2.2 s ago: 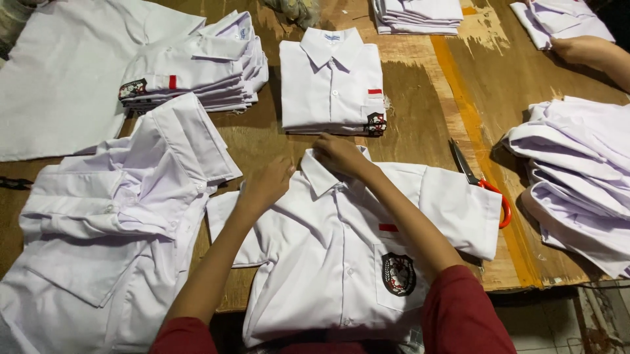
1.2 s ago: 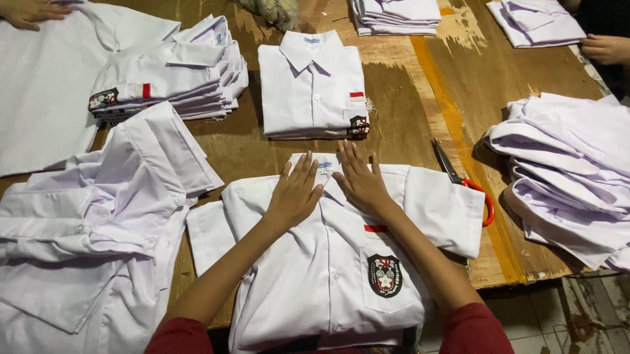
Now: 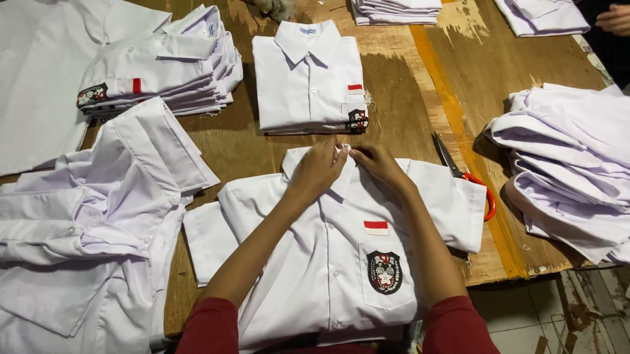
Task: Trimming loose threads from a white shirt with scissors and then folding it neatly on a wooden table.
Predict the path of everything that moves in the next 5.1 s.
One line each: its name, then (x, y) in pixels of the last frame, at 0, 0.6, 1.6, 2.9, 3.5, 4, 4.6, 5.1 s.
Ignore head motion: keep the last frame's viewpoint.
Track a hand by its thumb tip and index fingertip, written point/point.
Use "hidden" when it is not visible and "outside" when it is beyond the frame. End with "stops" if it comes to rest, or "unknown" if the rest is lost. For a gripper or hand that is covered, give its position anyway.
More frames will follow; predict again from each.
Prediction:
left hand: (345, 150)/(339, 151) (344, 157)/(343, 151) (297, 146)/(286, 146) (255, 167)/(249, 166) (322, 164)/(328, 153) (341, 159)/(330, 152) (320, 157)/(308, 152) (345, 166)/(333, 148)
right hand: (349, 154)/(346, 149) (345, 154)/(343, 148) (348, 146)/(355, 134) (382, 160)/(401, 153) (314, 242)/(308, 214) (357, 234)/(352, 206) (422, 241)/(425, 246) (412, 254)/(419, 250)

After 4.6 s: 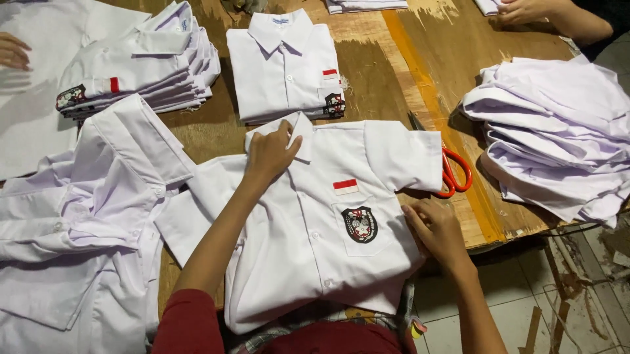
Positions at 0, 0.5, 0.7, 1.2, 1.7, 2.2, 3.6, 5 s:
white short-sleeved shirt with badge: (311, 226) (313, 231) (323, 229) (313, 214) (315, 232) (311, 99) (324, 190) (325, 209)
left hand: (301, 138)/(289, 135) (326, 146)/(314, 130) (305, 132)/(300, 131) (213, 141)/(200, 156) (244, 215)/(223, 178) (178, 64)/(116, 55) (183, 273)/(173, 290) (202, 255)/(191, 258)
right hand: (402, 209)/(406, 215) (394, 222)/(401, 219) (408, 196)/(415, 189) (360, 146)/(369, 132) (369, 219)/(372, 195) (465, 34)/(457, 39) (443, 184)/(452, 196) (466, 207)/(470, 222)

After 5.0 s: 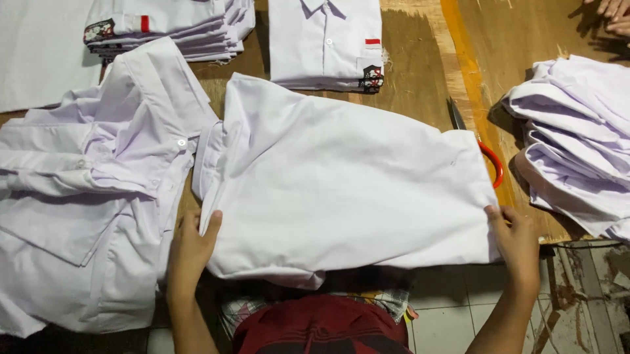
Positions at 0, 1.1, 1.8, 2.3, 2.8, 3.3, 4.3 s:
white short-sleeved shirt with badge: (345, 187) (342, 197) (342, 195) (337, 176) (338, 186) (339, 175) (334, 185)
left hand: (216, 214)/(204, 215) (190, 167)/(179, 170) (243, 95)/(229, 113) (196, 63)/(198, 57) (246, 71)/(234, 82) (232, 56)/(226, 39) (300, 115)/(307, 91)
right hand: (489, 206)/(489, 222) (495, 192)/(502, 197) (453, 139)/(463, 146) (492, 102)/(502, 112) (459, 115)/(463, 139) (477, 102)/(483, 95) (401, 80)/(410, 77)

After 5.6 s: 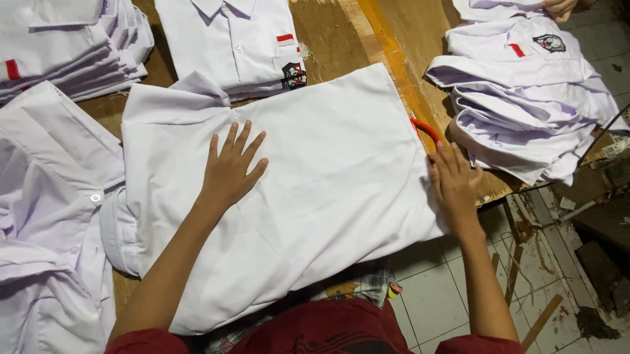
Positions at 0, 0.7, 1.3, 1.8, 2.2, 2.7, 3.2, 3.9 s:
white short-sleeved shirt with badge: (285, 197) (288, 199) (285, 202) (280, 203) (287, 197) (288, 194) (288, 200) (297, 188)
left hand: (265, 160)/(264, 135) (166, 257)/(161, 240) (168, 264)/(168, 251) (131, 265)/(97, 256) (139, 238)/(116, 248) (150, 208)/(86, 188) (269, 201)/(263, 187) (336, 58)/(325, 61)
right hand: (431, 172)/(430, 155) (426, 175)/(426, 181) (428, 170)/(423, 169) (398, 125)/(415, 142) (402, 110)/(415, 121) (396, 113)/(410, 90) (392, 161)/(394, 144) (423, 169)/(438, 176)

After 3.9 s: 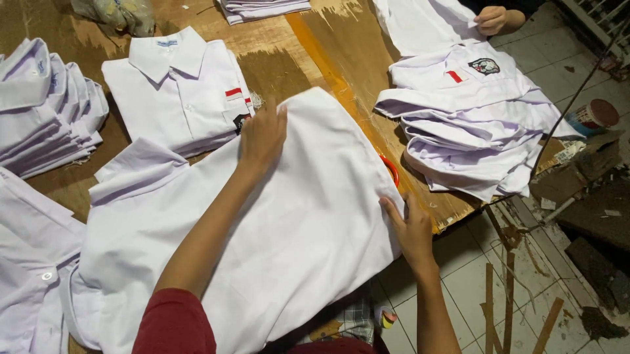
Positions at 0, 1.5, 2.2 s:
white short-sleeved shirt with badge: (261, 236) (243, 246) (250, 248)
left hand: (285, 108)/(277, 111) (286, 212)/(281, 186) (191, 207)/(204, 186)
right hand: (382, 203)/(399, 208) (349, 199)/(348, 177) (300, 150)/(298, 133)

